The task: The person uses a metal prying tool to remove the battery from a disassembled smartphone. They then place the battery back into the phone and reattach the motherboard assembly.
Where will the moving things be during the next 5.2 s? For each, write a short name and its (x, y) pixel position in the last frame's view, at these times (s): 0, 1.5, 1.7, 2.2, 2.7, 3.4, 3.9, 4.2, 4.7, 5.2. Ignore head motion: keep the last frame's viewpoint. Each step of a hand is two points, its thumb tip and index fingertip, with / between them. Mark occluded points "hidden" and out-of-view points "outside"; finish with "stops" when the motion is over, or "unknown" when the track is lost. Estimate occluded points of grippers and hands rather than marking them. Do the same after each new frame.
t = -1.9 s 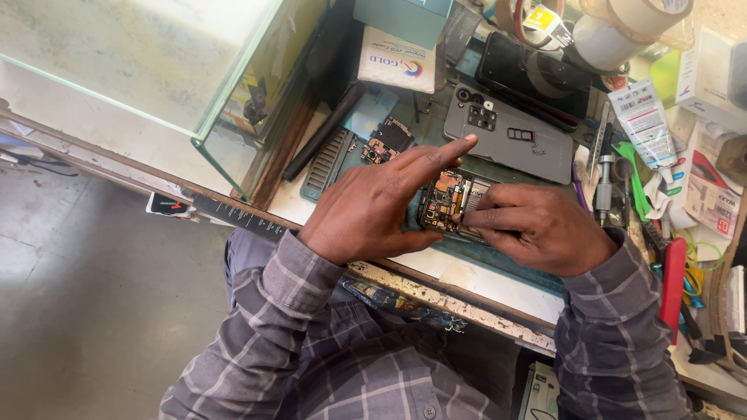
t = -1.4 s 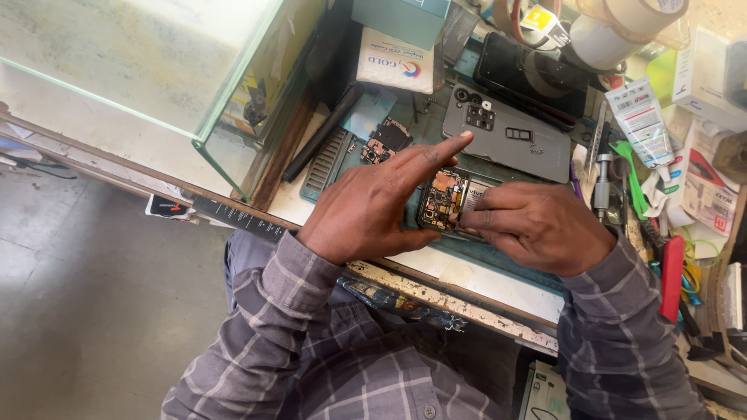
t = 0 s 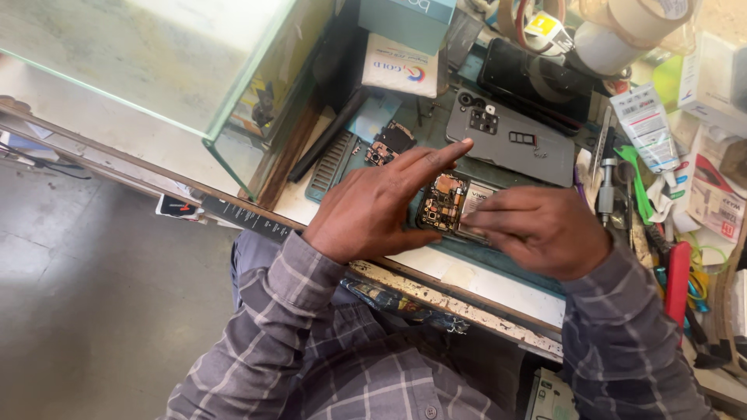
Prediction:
opened smartphone body with battery: (469, 211) (484, 214) (483, 212) (480, 208) (481, 200) (478, 197) (477, 196) (476, 197) (480, 204) (480, 204)
black and copper motherboard cover: (391, 145) (391, 145) (391, 145) (391, 145) (391, 145) (391, 145) (397, 149) (391, 152) (385, 150) (470, 162)
hollow phone midframe: hidden (473, 277) (477, 275) (476, 265) (474, 256) stops
left hand: (436, 238)/(462, 137) (413, 268)/(426, 230) (420, 305)/(426, 232) (442, 283)/(422, 230) (435, 271)/(436, 213) (446, 290)/(438, 212) (387, 175)/(395, 142) (397, 181)/(389, 127) (390, 166)/(395, 116) (465, 179)/(473, 126)
right hand: (486, 236)/(470, 223) (501, 232)/(494, 208) (502, 245)/(491, 207) (503, 244)/(490, 200) (502, 235)/(497, 196) (469, 236)/(464, 201) (476, 243)/(465, 206) (471, 239)/(468, 206) (505, 194)/(502, 179) (496, 192)/(503, 139)

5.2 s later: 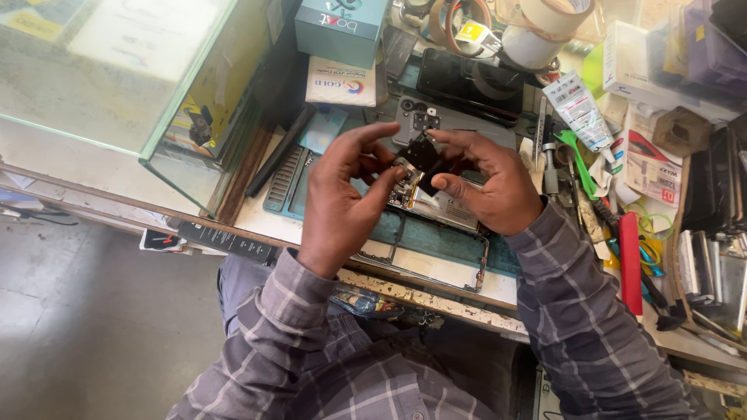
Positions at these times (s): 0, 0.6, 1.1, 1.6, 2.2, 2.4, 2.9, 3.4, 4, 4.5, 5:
black and copper motherboard cover: (417, 160) (429, 160) (414, 166) (410, 168) (410, 167) (410, 167) (410, 167) (404, 177) stops
left hand: (399, 173)/(395, 125) (388, 164)/(400, 134) (384, 171)/(378, 168) (383, 177)/(376, 178) (380, 172)/(378, 169) (384, 180)/(380, 176) (380, 179)/(376, 178) (380, 184)/(375, 182) (372, 169)/(375, 159) (375, 174)/(375, 168) (382, 181)/(379, 170)
right hand: (435, 183)/(434, 134) (448, 161)/(451, 131) (434, 168)/(434, 141) (431, 172)/(431, 145) (433, 171)/(433, 144) (432, 172)/(432, 145) (431, 172)/(430, 147) (424, 184)/(424, 158) (430, 172)/(427, 148) (424, 175)/(419, 153) (413, 190)/(417, 155)

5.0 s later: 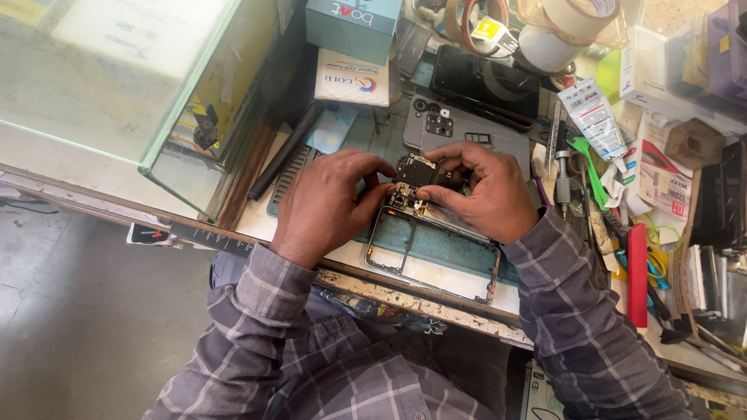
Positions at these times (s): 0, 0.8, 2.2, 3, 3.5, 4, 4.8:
black and copper motherboard cover: (413, 180) (412, 185) (411, 186) (418, 189) (417, 191) (421, 191) (428, 188)
left hand: (391, 187)/(388, 174) (391, 190)/(397, 182) (390, 196)/(399, 186) (405, 200)/(404, 181) (410, 193)/(404, 183) (413, 190)/(404, 178) (411, 178)/(403, 182)
right hand: (422, 196)/(428, 159) (416, 200)/(425, 164) (437, 201)/(423, 187) (458, 185)/(447, 176) (434, 216)/(422, 204) (437, 218)/(427, 206) (496, 241)/(483, 235)

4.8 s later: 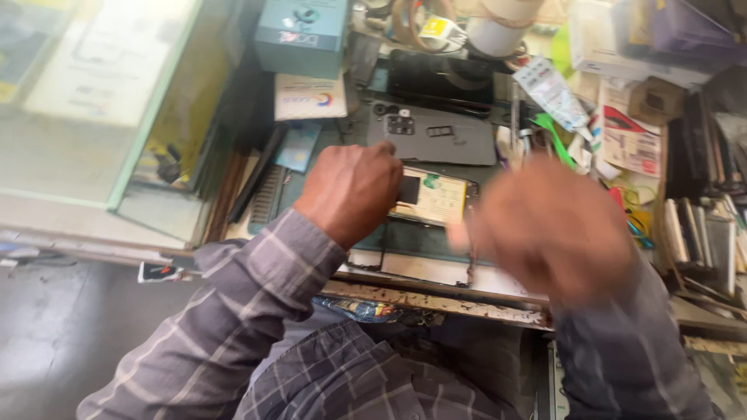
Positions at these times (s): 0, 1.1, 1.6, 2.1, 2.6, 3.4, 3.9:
hollow phone midframe: (411, 250) (411, 250) (422, 253) (430, 241) (435, 192) (433, 197) (430, 196)
left hand: (387, 181)/(381, 186) (389, 197)/(399, 186) (391, 190)/(394, 185) (369, 184)/(401, 156) (355, 200)/(395, 124) (381, 222)/(390, 145) (382, 219)/(383, 150)
right hand: (469, 230)/(455, 227) (454, 351)/(457, 328) (464, 303)/(461, 286) (491, 261)/(494, 250) (492, 191)/(498, 179) (462, 240)/(473, 180) (460, 241)/(464, 181)

